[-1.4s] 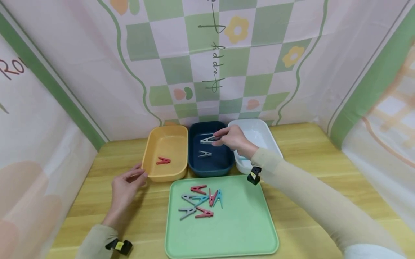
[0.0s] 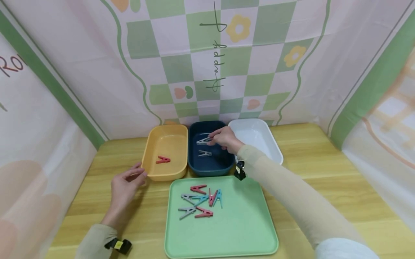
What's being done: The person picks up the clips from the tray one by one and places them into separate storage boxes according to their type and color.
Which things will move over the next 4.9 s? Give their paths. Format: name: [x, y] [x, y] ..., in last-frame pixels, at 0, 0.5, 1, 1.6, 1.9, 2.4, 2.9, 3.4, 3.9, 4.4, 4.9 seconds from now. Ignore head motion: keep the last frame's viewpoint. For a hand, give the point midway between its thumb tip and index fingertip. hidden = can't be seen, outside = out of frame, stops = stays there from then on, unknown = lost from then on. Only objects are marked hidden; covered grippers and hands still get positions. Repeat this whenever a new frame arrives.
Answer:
right hand: [216, 140] [216, 141] [216, 138] [212, 148] [212, 157] [218, 171] [224, 179] [228, 184] [230, 185] [229, 189] [228, 192]

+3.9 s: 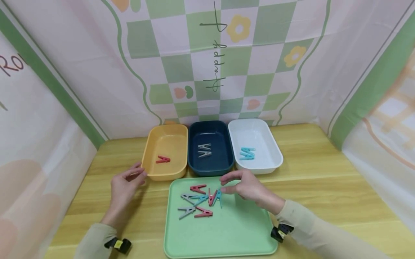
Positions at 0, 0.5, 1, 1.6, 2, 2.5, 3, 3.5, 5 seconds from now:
turquoise clothespin: [218, 198] [218, 198] [218, 197] [218, 198] [218, 199] [219, 205] stops
right hand: [230, 185] [229, 189] [228, 192] [228, 193] [229, 195] [231, 202] stops

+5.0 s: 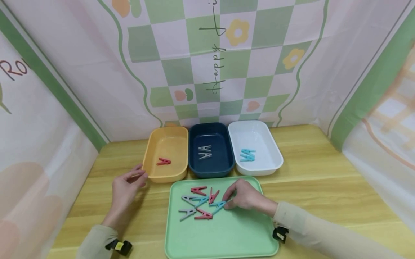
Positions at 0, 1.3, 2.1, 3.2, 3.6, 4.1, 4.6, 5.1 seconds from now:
turquoise clothespin: [219, 206] [226, 192] [230, 181] [244, 161] [247, 156] [250, 148] [249, 145] [249, 143]
right hand: [233, 205] [242, 191] [246, 181] [260, 163] [264, 157] [266, 150] [265, 146] [265, 144]

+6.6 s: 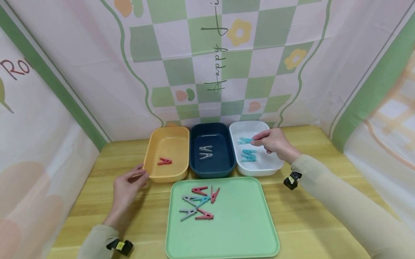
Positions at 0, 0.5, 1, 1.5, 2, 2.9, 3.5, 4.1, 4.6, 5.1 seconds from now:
right hand: [261, 141] [260, 141] [261, 140] [261, 139] [258, 148] [251, 174] [244, 183] [237, 185] [233, 185] [228, 186]

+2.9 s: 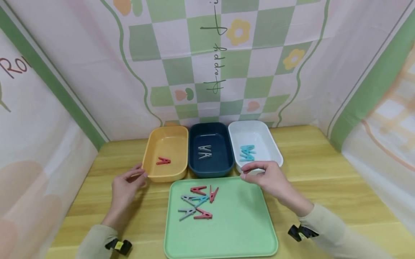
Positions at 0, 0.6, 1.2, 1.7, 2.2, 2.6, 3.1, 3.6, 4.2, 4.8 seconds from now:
right hand: [250, 174] [243, 182] [236, 184] [232, 184] [227, 185] [226, 189] [227, 197] [226, 199] [225, 199] [226, 187]

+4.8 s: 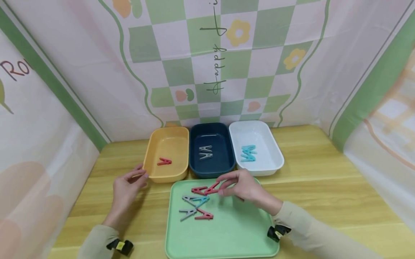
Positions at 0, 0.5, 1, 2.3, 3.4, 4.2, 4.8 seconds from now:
red clothespin: [211, 189] [210, 181] [208, 172] [184, 150] [168, 146] [164, 145] [164, 147]
right hand: [226, 187] [225, 179] [223, 170] [198, 148] [180, 144] [176, 143] [175, 146]

